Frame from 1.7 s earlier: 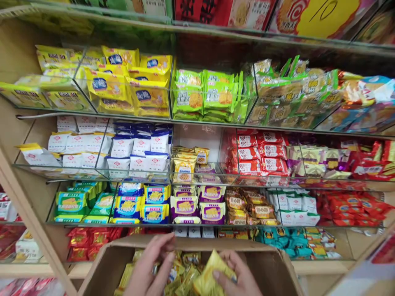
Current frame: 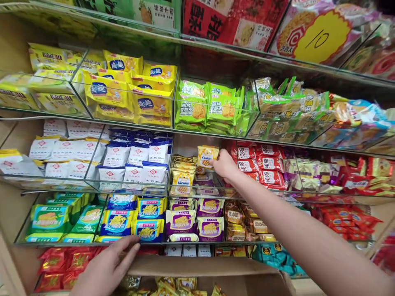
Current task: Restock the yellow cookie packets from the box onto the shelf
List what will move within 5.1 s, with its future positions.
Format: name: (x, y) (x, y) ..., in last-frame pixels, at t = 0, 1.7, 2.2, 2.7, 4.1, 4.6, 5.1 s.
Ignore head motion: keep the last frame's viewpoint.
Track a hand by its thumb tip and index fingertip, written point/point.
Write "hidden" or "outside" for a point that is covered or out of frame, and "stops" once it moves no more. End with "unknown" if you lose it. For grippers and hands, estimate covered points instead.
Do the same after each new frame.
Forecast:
yellow cookie packet: (207, 156) (200, 167) (200, 167) (200, 167) hidden hidden hidden
yellow cookie packet: hidden outside hidden hidden (201, 170) (202, 173) (202, 174)
left hand: (135, 246)/(138, 240) (135, 253)/(135, 254) (136, 253)/(135, 254) (155, 279)/(160, 258) (139, 241)/(141, 238) (139, 242)/(141, 239) (139, 244)/(141, 242)

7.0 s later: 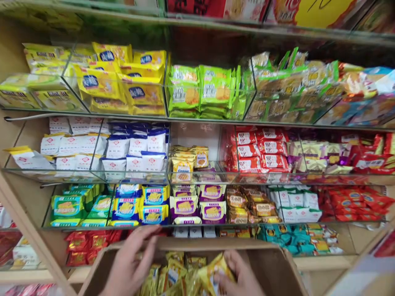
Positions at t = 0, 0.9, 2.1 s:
yellow cookie packet: (215, 275) (207, 251) (201, 158)
left hand: (157, 237)/(161, 224) (182, 242)/(188, 240) (140, 224)/(141, 221)
right hand: (213, 268)/(217, 260) (222, 241)/(218, 230) (193, 164)/(205, 150)

